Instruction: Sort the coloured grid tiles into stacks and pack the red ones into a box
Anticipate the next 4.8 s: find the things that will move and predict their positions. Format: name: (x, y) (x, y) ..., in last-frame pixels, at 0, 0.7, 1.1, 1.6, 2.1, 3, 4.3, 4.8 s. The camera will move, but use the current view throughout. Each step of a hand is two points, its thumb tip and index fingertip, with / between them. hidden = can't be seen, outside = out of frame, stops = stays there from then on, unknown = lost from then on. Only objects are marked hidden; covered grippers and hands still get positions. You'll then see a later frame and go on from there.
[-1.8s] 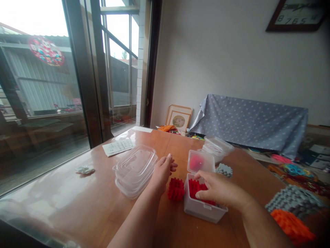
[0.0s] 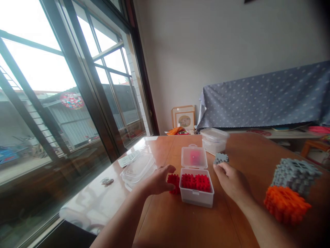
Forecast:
red grid tile: (173, 178) (187, 171) (202, 176) (201, 181) hidden hidden hidden hidden
red grid tile: hidden hidden hidden hidden (174, 179) (187, 173) hidden hidden
left hand: (172, 188)/(176, 172) (187, 177)/(190, 167) (202, 184)/(206, 176) (199, 182)/(207, 183) (171, 179)/(175, 170) (188, 183)/(191, 172) (174, 194)/(175, 173) (173, 190)/(174, 175)

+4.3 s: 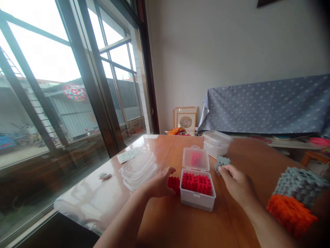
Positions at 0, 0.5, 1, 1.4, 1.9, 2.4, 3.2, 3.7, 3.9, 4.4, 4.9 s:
red grid tile: (174, 181) (173, 181) (171, 177) (188, 176) (188, 179) (190, 184) hidden hidden hidden hidden hidden
red grid tile: hidden hidden hidden hidden hidden hidden (173, 181) (173, 181) (172, 188) (173, 191) (171, 191)
left hand: (173, 195)/(175, 173) (173, 190)/(174, 175) (170, 184)/(170, 173) (190, 187)/(193, 172) (189, 181)/(194, 176) (191, 190)/(200, 190) (172, 185)/(174, 174) (171, 185)/(173, 174) (171, 185)/(173, 175) (169, 192)/(172, 186) (172, 185)/(169, 185)
right hand: (220, 168)/(221, 174) (219, 168)/(220, 175) (219, 167)/(221, 173) (208, 172)/(201, 168) (209, 180)/(207, 181) (209, 189)/(210, 196) (213, 173)/(213, 178) (212, 173)/(212, 178) (212, 173)/(213, 177) (213, 173)/(213, 176) (215, 172)/(215, 175)

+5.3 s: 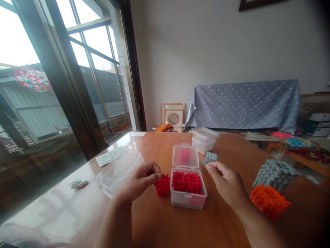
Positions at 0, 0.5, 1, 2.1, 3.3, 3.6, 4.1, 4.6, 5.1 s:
red grid tile: (161, 184) (183, 184) (196, 189) hidden hidden hidden hidden hidden hidden
red grid tile: hidden hidden hidden hidden hidden (163, 186) (162, 184) (161, 176) (185, 176)
left hand: (162, 175)/(159, 177) (186, 175)/(182, 178) (194, 189)/(194, 191) (196, 189)/(200, 193) (187, 188)/(188, 193) (161, 174)/(165, 172) (163, 196)/(162, 179) (159, 184)/(160, 173) (186, 185)/(188, 171)
right hand: (209, 167)/(208, 172) (208, 166)/(209, 175) (210, 165)/(212, 175) (203, 181)/(192, 175) (201, 179)/(191, 175) (201, 178)/(193, 173) (199, 181)/(191, 174) (198, 181)/(191, 175) (200, 177)/(191, 169)

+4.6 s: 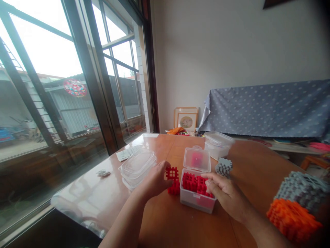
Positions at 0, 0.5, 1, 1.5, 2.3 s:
red grid tile: (172, 174) (195, 176) (199, 179) (202, 179) (201, 182)
left hand: (170, 181)/(171, 171) (195, 184)/(198, 171) (198, 190)/(203, 177) (197, 189)/(201, 171) (194, 185)/(199, 184)
right hand: (208, 182)/(201, 176) (210, 178)/(202, 171) (207, 179)/(202, 175) (212, 177)/(209, 179) (212, 187)/(209, 191)

